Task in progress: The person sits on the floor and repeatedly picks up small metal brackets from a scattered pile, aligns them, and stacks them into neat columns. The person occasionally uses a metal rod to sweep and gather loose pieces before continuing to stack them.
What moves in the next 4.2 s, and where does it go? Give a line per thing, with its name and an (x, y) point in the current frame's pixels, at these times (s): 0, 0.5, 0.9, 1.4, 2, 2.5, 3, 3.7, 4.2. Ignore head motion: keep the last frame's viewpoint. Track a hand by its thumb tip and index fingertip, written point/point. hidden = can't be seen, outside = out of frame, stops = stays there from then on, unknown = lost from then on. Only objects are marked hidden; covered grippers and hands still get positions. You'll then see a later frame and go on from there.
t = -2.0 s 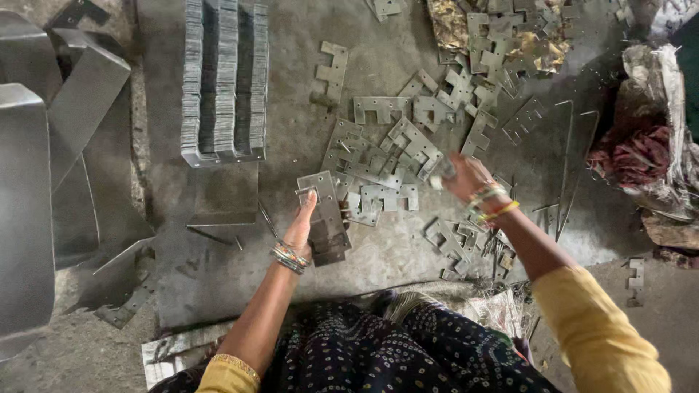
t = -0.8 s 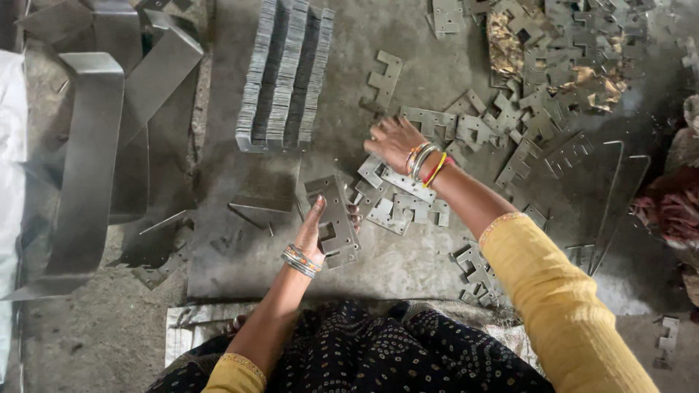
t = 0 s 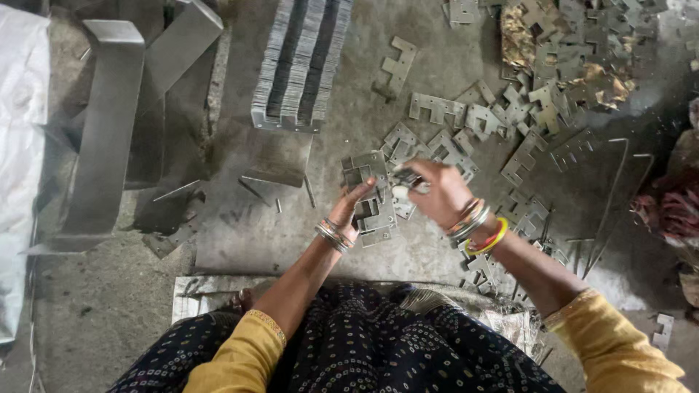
bunch of notched metal brackets: (368, 196) (378, 192) (378, 189) (378, 203) (408, 201) (413, 222) (407, 217) (401, 217) (400, 212)
notched metal bracket: (523, 156) (523, 156) (523, 156) (523, 156) (523, 156) (523, 156) (523, 156) (527, 156) (401, 210)
left hand: (370, 181)/(374, 180) (386, 184)/(387, 179) (385, 183)/(384, 175) (380, 191)/(379, 184) (411, 189)/(423, 188) (404, 182)/(425, 199) (408, 194)/(421, 200) (390, 181)/(419, 209) (400, 191)/(413, 201)
right hand: (404, 188)/(397, 167) (402, 188)/(413, 165) (402, 193)/(414, 166) (458, 175)/(475, 150) (511, 218)/(540, 217) (488, 237)/(495, 217) (521, 222)/(551, 221) (530, 164)/(551, 165) (522, 173)/(512, 158)

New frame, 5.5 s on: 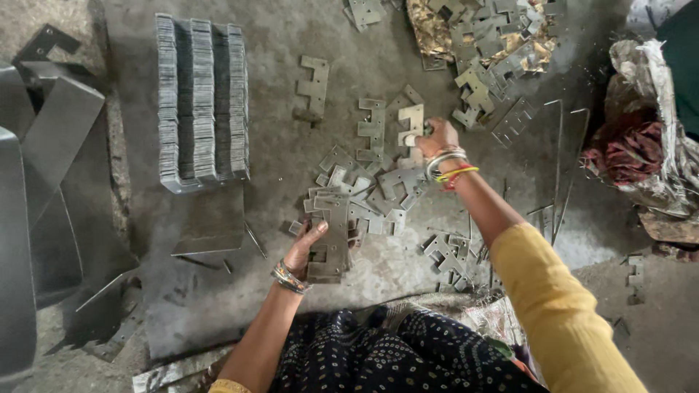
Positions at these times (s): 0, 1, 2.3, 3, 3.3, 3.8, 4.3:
bunch of notched metal brackets: (329, 237) (325, 235) (327, 250) (322, 241) (321, 239) (315, 238) (309, 239)
left hand: (325, 224)/(338, 214) (324, 225)/(339, 225) (304, 224)/(339, 228) (313, 235)/(319, 217) (298, 220)/(331, 216) (299, 225)/(324, 224) (289, 229)/(316, 223)
right hand: (410, 138)/(424, 124) (418, 186)/(411, 177) (418, 152)/(447, 131) (423, 144)/(439, 126) (388, 199)/(381, 187) (398, 196)/(412, 172) (366, 214)/(370, 197)

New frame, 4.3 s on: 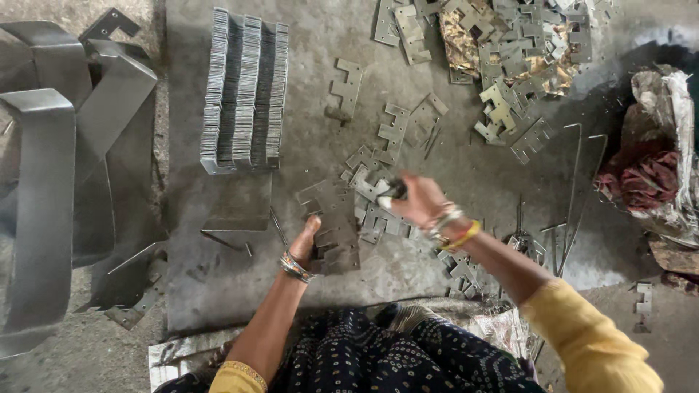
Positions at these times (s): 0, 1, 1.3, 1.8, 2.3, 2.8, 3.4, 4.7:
bunch of notched metal brackets: (331, 226) (323, 226) (321, 228) (309, 233) (294, 231) (298, 232) (305, 222) (247, 169)
left hand: (314, 214)/(338, 213) (301, 215)/(340, 218) (313, 228)/(331, 213) (284, 234)/(316, 221) (251, 225)/(299, 206) (269, 223)/(316, 211) (297, 217)/(310, 201) (171, 147)/(186, 138)
right hand: (390, 208)/(394, 192) (395, 235)/(394, 203) (416, 219)/(415, 207) (349, 213)/(335, 204) (360, 185)/(346, 162) (355, 236)/(348, 207) (335, 213)/(340, 189) (254, 200)/(287, 140)

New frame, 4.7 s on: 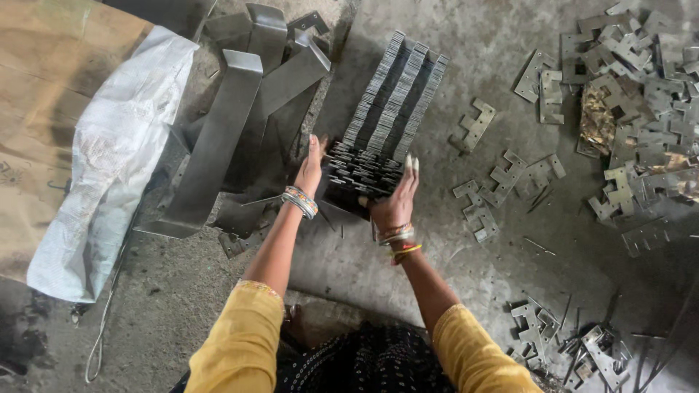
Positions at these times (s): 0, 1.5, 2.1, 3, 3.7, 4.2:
bunch of notched metal brackets: (364, 171) (364, 172) (356, 179) (368, 185) stops
pair of hooked metal rods: (672, 327) (672, 327) outside outside (687, 305) outside
left hand: (313, 137)/(320, 135) (333, 188)/(333, 142) (332, 193)/(333, 137) (372, 227)/(369, 222) (384, 234)/(377, 222) (377, 234)/(374, 222)
right hand: (359, 198)/(406, 157) (357, 193)/(407, 162) (366, 199)/(406, 163) (630, 378)/(647, 386) (569, 314)/(576, 313) (586, 261)/(598, 259)

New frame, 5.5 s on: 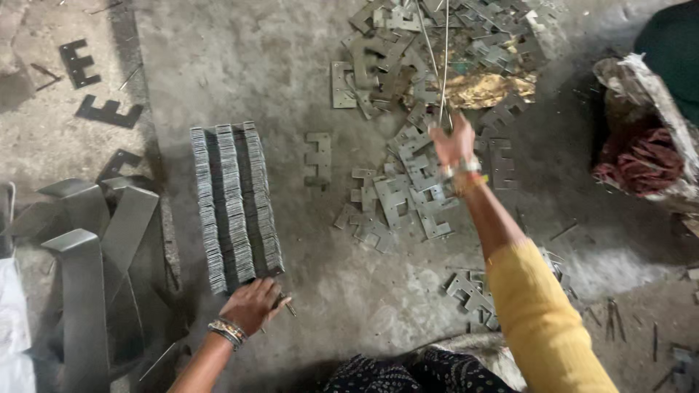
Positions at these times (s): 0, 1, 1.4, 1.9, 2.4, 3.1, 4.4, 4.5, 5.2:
pair of hooked metal rods: (438, 55) (416, 69) (396, 89) (412, 193) (463, 155) (549, 191) (484, 246) (480, 232) (394, 66)
left hand: (287, 302)/(275, 293) (287, 298)/(274, 285) (285, 297)/(273, 284) (287, 293)/(275, 282) (283, 297)/(279, 280) (292, 290)/(281, 277) (286, 294)/(276, 279) (287, 294)/(277, 279) (289, 300)/(278, 285)
right hand: (433, 126)/(456, 108) (416, 126)/(427, 110) (412, 158)/(417, 138) (451, 278)/(457, 250) (463, 232)/(471, 213) (527, 240)/(552, 216) (478, 336)/(494, 297) (476, 326)/(492, 291) (399, 115)/(408, 97)

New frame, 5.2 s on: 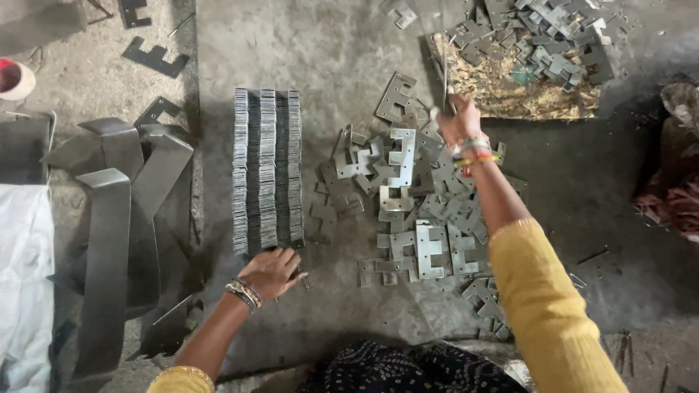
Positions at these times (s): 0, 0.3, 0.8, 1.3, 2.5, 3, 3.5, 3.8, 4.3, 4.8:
pair of hooked metal rods: (447, 60) (438, 164) (371, 145) (388, 186) (464, 254) (579, 239) (567, 240) stops
small bunch of notched metal brackets: hidden hidden hidden hidden hidden hidden (357, 242) (355, 241) (382, 244) (390, 260)
left hand: (302, 278)/(294, 261) (294, 277)/(295, 258) (293, 273)/(295, 257) (300, 275)/(293, 259) (259, 260)/(223, 204) (384, 236)/(354, 222) (381, 247)/(353, 226) (351, 240)/(348, 231) (392, 257)/(382, 241) (376, 237)/(382, 240)
right hand: (440, 111)/(452, 94) (468, 232)/(469, 213) (419, 220)/(424, 190) (458, 271)/(456, 243) (536, 317)/(531, 290) (584, 328)/(600, 322) (459, 227)/(460, 204) (468, 223)/(469, 211) (462, 248)/(486, 237) (444, 248)/(456, 224)

